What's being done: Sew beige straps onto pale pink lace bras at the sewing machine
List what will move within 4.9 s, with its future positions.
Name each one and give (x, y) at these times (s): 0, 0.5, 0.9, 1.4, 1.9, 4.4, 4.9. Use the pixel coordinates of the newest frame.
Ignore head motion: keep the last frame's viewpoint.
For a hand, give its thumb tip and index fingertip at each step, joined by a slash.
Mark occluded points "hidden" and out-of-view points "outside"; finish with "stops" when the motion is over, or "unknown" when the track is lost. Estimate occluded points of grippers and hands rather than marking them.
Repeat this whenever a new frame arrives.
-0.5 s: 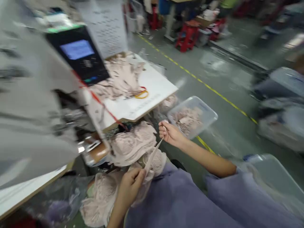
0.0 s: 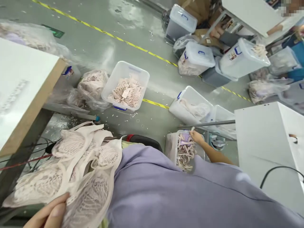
pale pink lace bra: (66, 207) (57, 206) (40, 206) (35, 224) outside outside outside

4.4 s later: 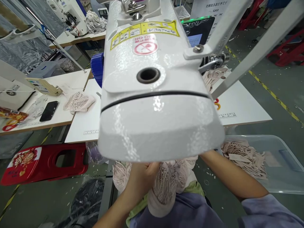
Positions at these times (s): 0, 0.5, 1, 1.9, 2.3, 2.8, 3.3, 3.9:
pale pink lace bra: (166, 184) (167, 184) (170, 169) (176, 167) (175, 170) (179, 166) (183, 165) (169, 167)
left hand: (161, 153)/(164, 147) (161, 153)/(165, 148) (157, 156)/(163, 152) (164, 157)/(165, 154) (157, 159)/(153, 148) (170, 162)/(167, 147) (168, 161)/(167, 146) (146, 149)/(147, 157)

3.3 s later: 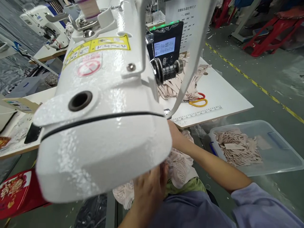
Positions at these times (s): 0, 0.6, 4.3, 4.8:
pale pink lace bra: (177, 166) (164, 171) hidden hidden
left hand: (162, 165)/(159, 150) (139, 156)/(142, 163) unknown

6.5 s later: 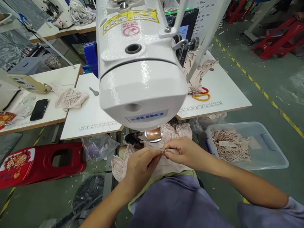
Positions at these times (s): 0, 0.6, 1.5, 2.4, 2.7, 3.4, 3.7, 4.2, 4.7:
pale pink lace bra: (166, 166) (167, 164) (162, 156) (169, 148) (169, 148) (171, 147) (167, 145) (165, 184) (150, 162)
left hand: (159, 154)/(162, 155) (158, 148)/(157, 152) (145, 143)/(151, 136) (152, 140)/(155, 135) (151, 139)/(154, 139) (149, 140)/(153, 136) (146, 140)/(143, 145) (149, 156)/(151, 163) (141, 149)/(143, 153)
right hand: (166, 153)/(163, 157) (163, 147)/(160, 149) (158, 136)/(154, 133) (160, 128)/(152, 124) (157, 125)/(150, 123) (160, 125)/(153, 119) (161, 128)/(155, 119) (161, 176)/(166, 180) (146, 151)/(149, 152)

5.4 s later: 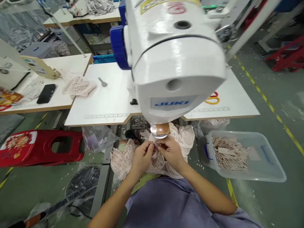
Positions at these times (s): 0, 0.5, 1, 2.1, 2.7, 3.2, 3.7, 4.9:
pale pink lace bra: (161, 162) (181, 165) (178, 168) (159, 166) (162, 163) (168, 164) (174, 166) (175, 144)
red and yellow scissors: (212, 99) (208, 95) (200, 137) (174, 162) (182, 161) (191, 105) (198, 104) (198, 104)
left hand: (153, 144)/(155, 150) (160, 147)/(159, 152) (159, 144)/(158, 145) (157, 144)/(158, 151) (152, 140)/(154, 148) (146, 143)/(150, 142) (170, 146)/(167, 157) (157, 134)/(158, 133)
right hand: (155, 146)/(152, 146) (210, 87)/(211, 82) (205, 141)/(205, 131) (175, 168)/(171, 156) (182, 161)/(177, 154) (194, 110)/(191, 109) (177, 139)/(165, 144) unknown

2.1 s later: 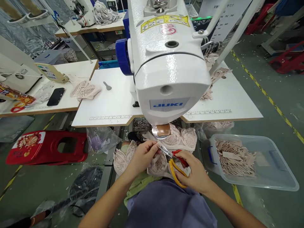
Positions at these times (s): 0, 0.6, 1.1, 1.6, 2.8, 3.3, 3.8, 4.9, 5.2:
pale pink lace bra: (161, 166) (164, 163) (169, 165) (175, 166) (176, 145) (173, 142) (176, 141) (185, 170) (185, 173)
red and yellow scissors: (176, 163) (184, 162) (194, 107) (201, 106) stops
left hand: (159, 144)/(160, 152) (154, 141)/(156, 149) (148, 143)/(152, 142) (171, 146)/(168, 157) (159, 134)/(160, 134) (154, 134)/(154, 136) (158, 133)/(158, 131) (155, 152)/(152, 145) (185, 158)/(186, 160)
right hand: (177, 169)/(173, 156) (183, 163)/(179, 156) (196, 112)/(194, 111) (178, 140)/(166, 145) unknown

